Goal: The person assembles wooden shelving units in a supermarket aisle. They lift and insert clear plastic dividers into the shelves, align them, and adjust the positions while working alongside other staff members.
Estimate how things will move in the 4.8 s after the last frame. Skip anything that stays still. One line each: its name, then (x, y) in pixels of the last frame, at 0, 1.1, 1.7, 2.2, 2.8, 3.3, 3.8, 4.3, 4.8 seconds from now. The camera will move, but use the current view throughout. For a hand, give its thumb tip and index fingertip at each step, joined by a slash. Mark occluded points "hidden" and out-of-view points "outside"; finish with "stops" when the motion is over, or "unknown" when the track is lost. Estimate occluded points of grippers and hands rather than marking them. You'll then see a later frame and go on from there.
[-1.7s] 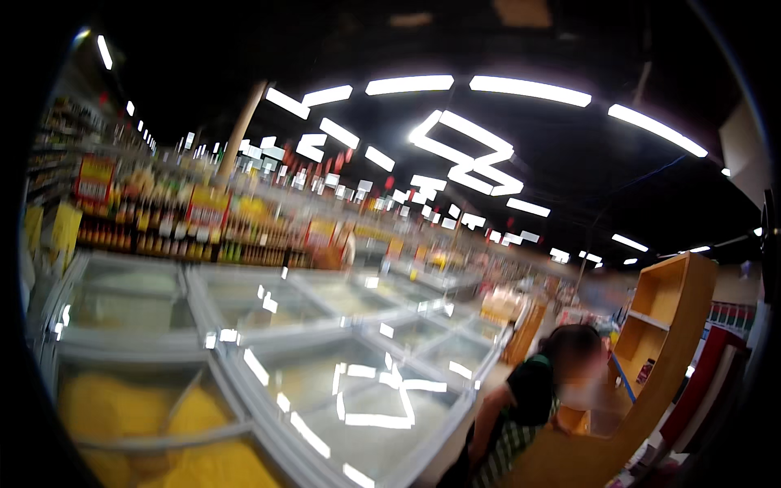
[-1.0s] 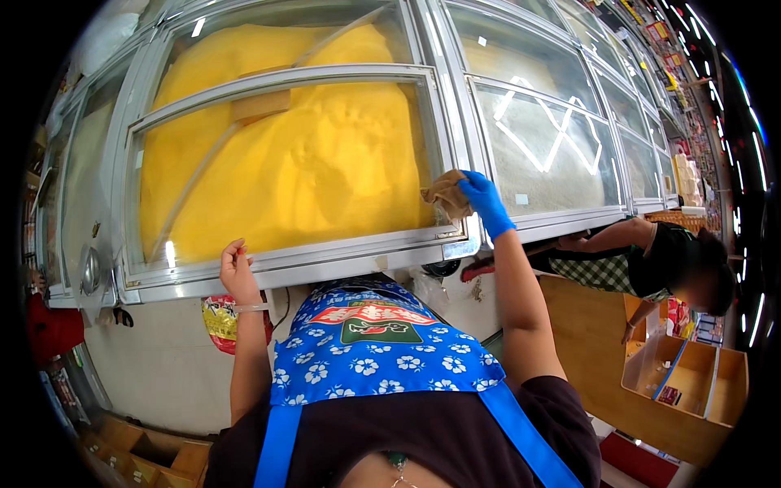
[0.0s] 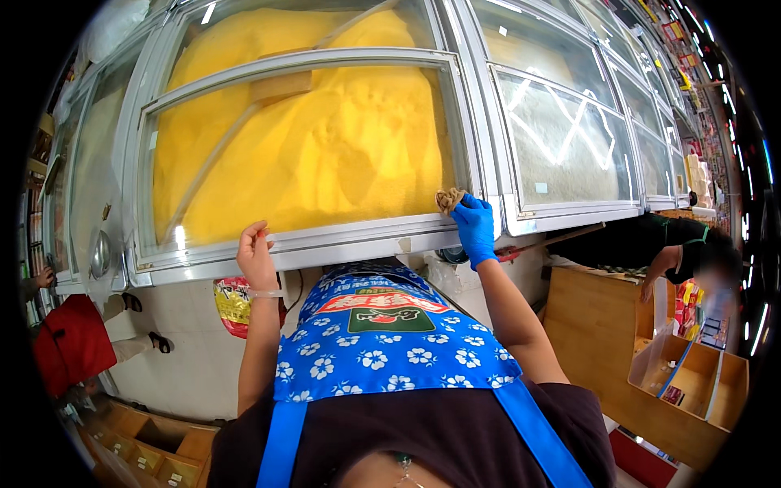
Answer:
brown cleaning rag: (450, 201) (401, 200) (500, 285) (455, 135) (416, 218) (236, 276) (408, 238) (411, 214) (416, 188)
sliding glass lid with metal frame: (299, 146) (299, 146) (299, 146) (299, 146) (299, 146) (299, 146) (299, 146) (289, 156) (278, 162)
left hand: (260, 231)/(263, 222) (231, 260)/(234, 251) (252, 238)/(255, 231) (276, 231)/(282, 225) (277, 249)/(280, 241) (200, 278)/(196, 266) (232, 288)/(227, 277) (278, 239)/(276, 213) (284, 241)/(285, 216)
right hand: (454, 214)/(450, 205) (397, 210)/(406, 207) (497, 283)/(498, 285) (467, 137)/(466, 129) (414, 222)/(412, 212) (233, 267)/(226, 265) (395, 231)/(398, 228) (366, 231)/(367, 225) (381, 228)/(384, 228)

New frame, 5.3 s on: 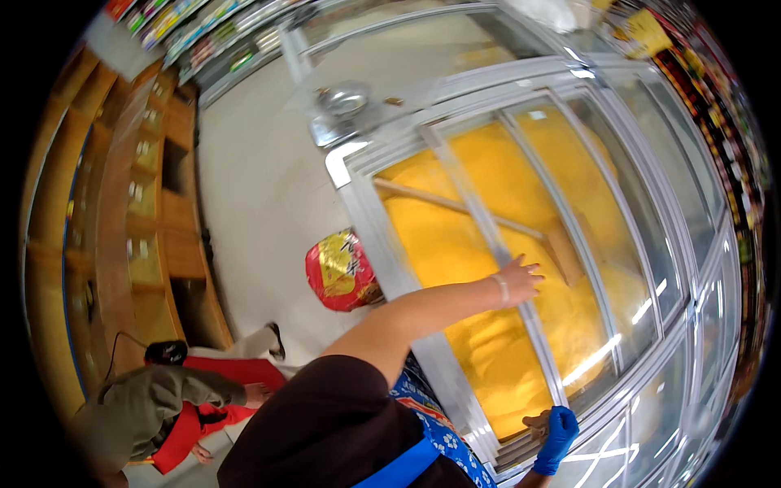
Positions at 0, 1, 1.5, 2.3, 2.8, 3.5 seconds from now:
sliding glass lid with metal frame: (555, 238) (624, 264) stops
left hand: (518, 298)/(529, 296) (295, 381)/(293, 374) (272, 395)/(270, 392) (227, 443)/(226, 447) (211, 442)/(214, 445) (157, 391)/(159, 394)
right hand: (550, 412)/(547, 415) (501, 204)/(497, 203) (241, 270)/(241, 271) (142, 423)/(143, 428) (162, 448)/(164, 451) (125, 367)/(126, 370)

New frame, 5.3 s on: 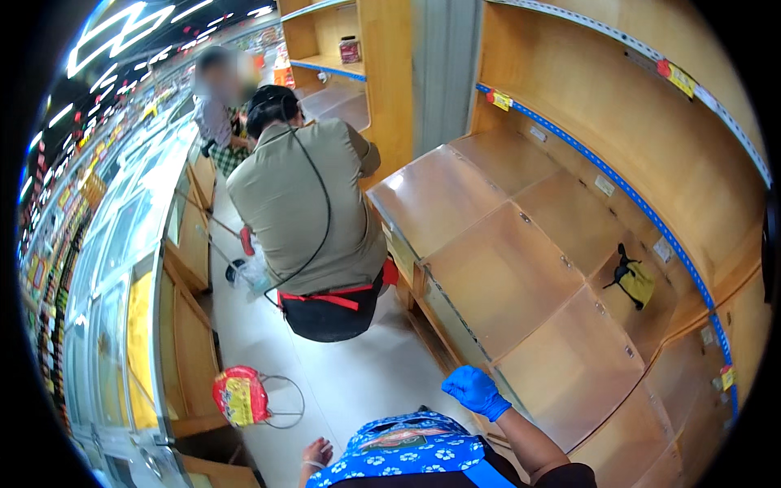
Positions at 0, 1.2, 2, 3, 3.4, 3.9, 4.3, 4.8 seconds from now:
wooden shelving unit with clear bin covers: (354, 104) (354, 104) (354, 104) (330, 102) (331, 110) (333, 99) (334, 101) (337, 125)
left hand: (321, 440)/(321, 437) (316, 445)/(315, 442) (277, 421)/(279, 419) (330, 188)/(330, 173) (328, 191)/(328, 180) (334, 142)/(337, 151) (341, 130)/(337, 139) (346, 132)/(345, 143)
right hand: (444, 391)/(448, 387) (436, 368)/(440, 367) (417, 283)/(427, 267) (346, 148)/(353, 134) (341, 149)/(351, 139) (343, 152)/(352, 138) (352, 150)/(353, 138) (357, 153)/(356, 141)

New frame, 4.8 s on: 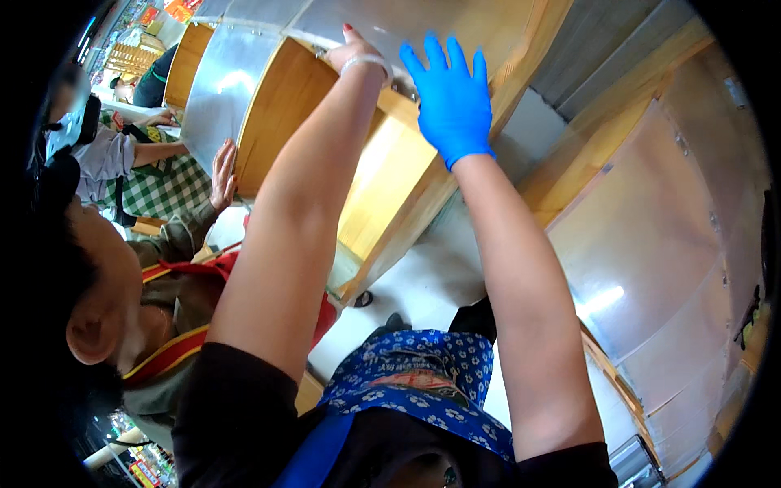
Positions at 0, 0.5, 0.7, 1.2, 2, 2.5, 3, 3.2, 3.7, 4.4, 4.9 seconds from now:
wooden shelving unit with clear bin covers: (354, 37) outside outside outside outside outside outside outside outside outside outside
left hand: (347, 24)/(349, 46) (351, 37)/(332, 59) (358, 36)/(336, 62) (361, 38)/(339, 68) (355, 38)/(331, 68) (353, 39)/(334, 57) (357, 36)/(338, 56) (346, 35)/(331, 58) (348, 31)/(334, 61) (348, 32)/(337, 58) (359, 35)/(331, 65)
right hand: (433, 84)/(412, 48) (427, 95)/(407, 50) (424, 100)/(408, 53) (427, 105)/(413, 57) (426, 103)/(406, 54) (424, 91)/(402, 59) unknown

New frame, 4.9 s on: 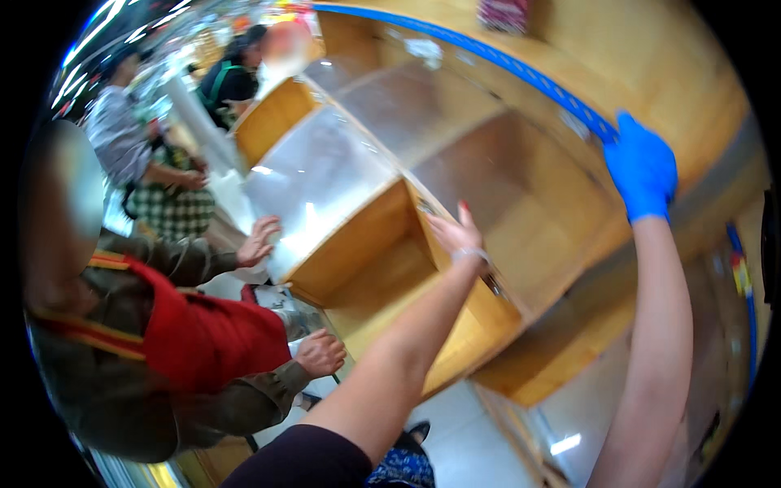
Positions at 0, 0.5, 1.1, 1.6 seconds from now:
wooden shelving unit with clear bin covers: (427, 128) (412, 118) (406, 112) (413, 113)
right hand: (616, 128)/(624, 132) (617, 139)/(625, 135) (621, 146)/(628, 130) (620, 145)/(628, 131)

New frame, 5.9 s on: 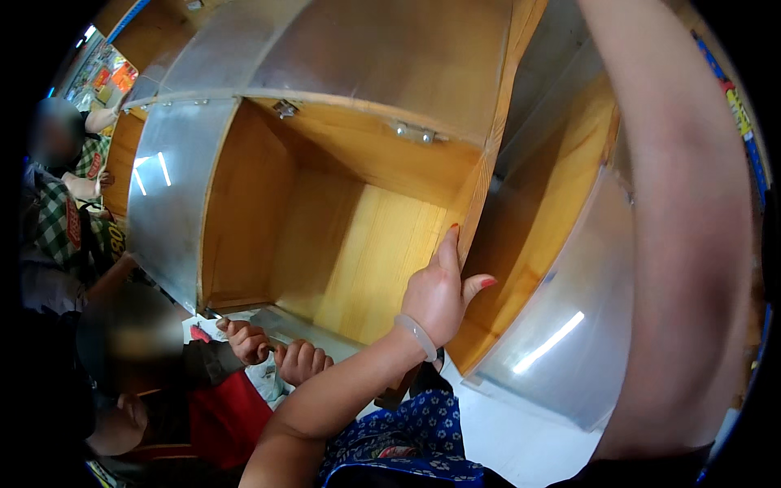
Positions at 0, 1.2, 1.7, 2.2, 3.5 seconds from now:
wooden shelving unit with clear bin covers: (269, 67) (332, 173) (201, 86) (209, 69) (387, 145)
left hand: (488, 276)/(449, 227) (459, 260)/(427, 244) (477, 272)/(438, 247) (478, 273)/(439, 247) (429, 256)/(418, 266)

